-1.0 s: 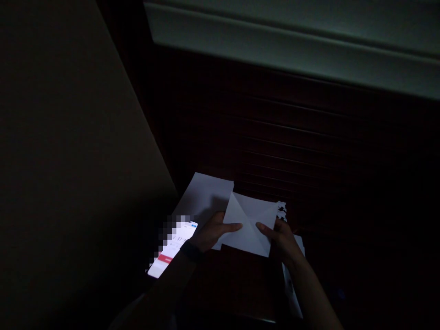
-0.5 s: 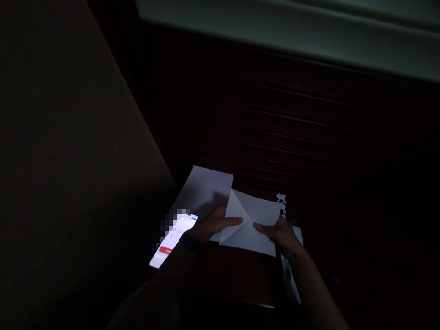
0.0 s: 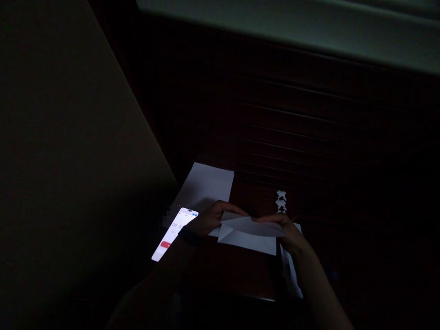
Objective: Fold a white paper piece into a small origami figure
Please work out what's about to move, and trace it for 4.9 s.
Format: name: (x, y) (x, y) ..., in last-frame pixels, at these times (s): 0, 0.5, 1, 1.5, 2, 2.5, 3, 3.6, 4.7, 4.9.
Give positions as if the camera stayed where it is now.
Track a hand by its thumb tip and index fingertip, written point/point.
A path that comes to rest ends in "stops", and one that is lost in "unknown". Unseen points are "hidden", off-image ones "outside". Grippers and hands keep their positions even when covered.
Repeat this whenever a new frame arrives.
creased white origami paper: (249, 233) (247, 203) (243, 214) (243, 215) (245, 233) (243, 232) (245, 229) (246, 232) (247, 236) (247, 236)
left hand: (239, 227)/(247, 216) (234, 197)/(236, 193) (242, 205)/(241, 201) (242, 204)/(236, 188) (251, 221)/(250, 204) (250, 219)/(250, 205) (249, 213)/(250, 205) (247, 211)/(248, 204) stops
right hand: (264, 226)/(258, 222) (260, 216)/(256, 204) (256, 213)/(253, 208) (255, 212)/(254, 203) (259, 210)/(258, 208) (257, 211)/(253, 206) (257, 212)/(252, 208) (258, 210)/(257, 206) stops

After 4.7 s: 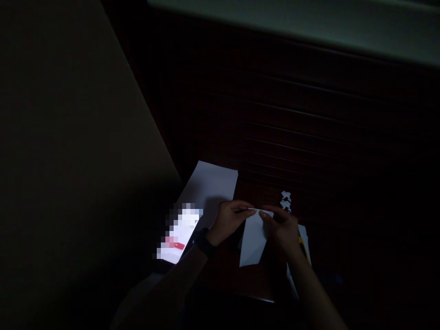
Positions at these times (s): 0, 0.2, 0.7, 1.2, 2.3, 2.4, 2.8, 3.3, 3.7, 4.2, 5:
creased white origami paper: (254, 237) (254, 238) (253, 237) (253, 237) (252, 239) (253, 238) (252, 230) (258, 221) (258, 219) (249, 223) (261, 224)
left hand: (255, 210)/(255, 208) (255, 211)/(256, 206) (253, 210)/(253, 208) (254, 210)/(253, 203) (253, 209)/(250, 206) (252, 209)/(250, 205) (247, 204)/(245, 199) (253, 212)/(251, 215) (251, 208)/(250, 213) (248, 199)/(249, 205) (260, 213)/(263, 198)
right hand: (264, 213)/(265, 208) (264, 214)/(264, 208) (267, 213)/(265, 214) (268, 213)/(267, 218) (268, 213)/(265, 218) (269, 213)/(265, 220) (260, 220)/(263, 228) (269, 214)/(269, 220) (271, 212)/(263, 214) (264, 217)/(257, 225) (280, 209)/(279, 203)

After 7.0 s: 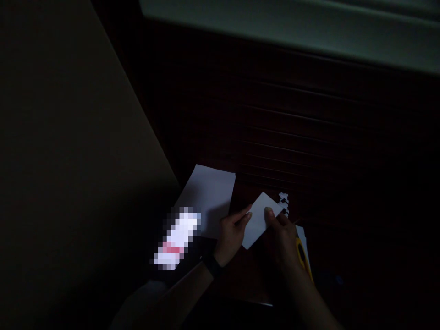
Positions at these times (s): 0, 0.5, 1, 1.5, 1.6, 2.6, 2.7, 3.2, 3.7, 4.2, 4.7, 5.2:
creased white origami paper: (259, 219) (257, 219) (255, 217) (256, 218) (256, 219) (254, 217) (253, 218) (249, 226) (247, 229) stops
left hand: (251, 216)/(253, 205) (248, 213)/(250, 204) (247, 211)/(249, 203) (247, 213)/(249, 204) (246, 213)/(249, 205) (245, 211)/(247, 202) (245, 211)/(248, 203) (246, 215)/(252, 210) (244, 218)/(250, 212) (242, 218)/(248, 211) stops
right hand: (272, 213)/(269, 210) (275, 212)/(271, 212) (270, 213)/(265, 217) (273, 214)/(274, 217) (274, 214)/(275, 218) (268, 214)/(265, 220) (266, 217)/(267, 213) (265, 235)/(264, 214) (266, 237)/(266, 212) (269, 238)/(266, 219) (268, 237)/(267, 215) (274, 233)/(271, 218)

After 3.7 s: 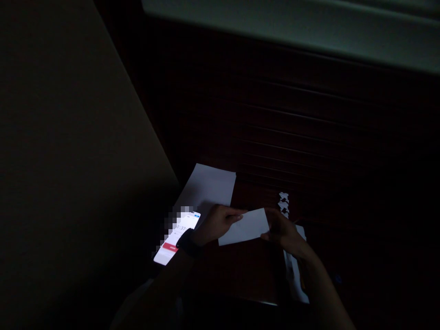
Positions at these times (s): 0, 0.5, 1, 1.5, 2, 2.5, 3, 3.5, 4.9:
creased white origami paper: (245, 227) (244, 228) (241, 226) (242, 227) (246, 209) (249, 210) (248, 211) (245, 213) (253, 215)
left hand: (242, 216)/(249, 211) (240, 217)/(247, 210) (239, 215)/(245, 208) (239, 215)/(245, 210) (238, 204)/(241, 196) (241, 205)/(244, 197) (240, 205)/(242, 197) (240, 207)/(242, 210) (247, 213)/(246, 219)
right hand: (264, 236)/(264, 212) (267, 237)/(265, 218) (266, 236)/(265, 214) (272, 232)/(269, 217) (252, 218)/(246, 221) (257, 216)/(251, 220) (257, 217)/(252, 221) (256, 218)/(252, 225) (262, 215)/(262, 216)

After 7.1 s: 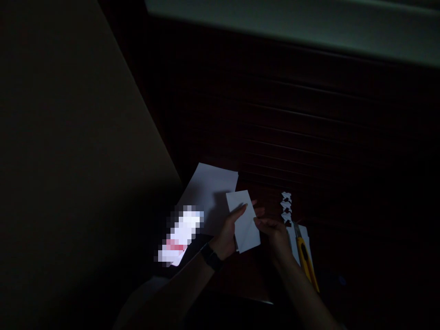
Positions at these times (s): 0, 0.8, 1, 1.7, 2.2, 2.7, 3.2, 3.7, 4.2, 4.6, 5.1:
creased white origami paper: (243, 221) (243, 217) (244, 217) (241, 215) (240, 213) (238, 210) (243, 214) (250, 250) (246, 260) (239, 251) (253, 240)
left hand: (246, 208)/(255, 202) (247, 210)/(259, 204) (247, 209)/(258, 203) (247, 209)/(255, 201) (244, 205)/(253, 197) (240, 201)/(251, 193) (246, 207)/(256, 202) (243, 218)/(248, 210) (253, 246)/(252, 248) (245, 238)/(246, 239) (252, 229)/(254, 232)
right hand: (258, 221)/(255, 223) (259, 221)/(255, 222) (259, 221)/(255, 223) (257, 220)/(252, 228) (256, 221)/(252, 234) (255, 224)/(256, 238) (261, 217)/(255, 219) (265, 237)/(261, 243) (261, 245)/(257, 253) (277, 239)/(273, 246) (265, 217)/(267, 226)

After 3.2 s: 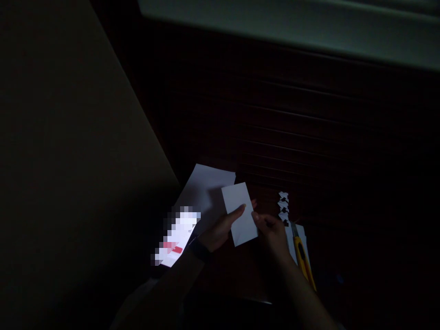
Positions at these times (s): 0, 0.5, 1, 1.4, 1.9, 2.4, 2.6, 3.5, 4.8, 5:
creased white origami paper: (240, 214) (248, 250) (244, 259) (237, 251) (250, 240) (262, 235) (269, 230) (244, 208) (256, 222) (255, 221)
left hand: (244, 207)/(253, 201) (240, 217)/(246, 210) (250, 246)/(250, 247) (243, 238)/(243, 238) (249, 228)/(251, 231) (249, 229)/(251, 230) (246, 226)/(249, 227) (239, 202)/(245, 207) (248, 220)/(249, 220) (248, 219)/(248, 215)
right hand: (259, 216)/(253, 219) (262, 236)/(258, 242) (259, 244)/(255, 252) (275, 238)/(271, 245) (262, 216)/(264, 225) (277, 213)/(278, 220) (286, 212)/(286, 217) (268, 215)/(262, 209) (265, 222)/(261, 217) (264, 223)/(260, 215)

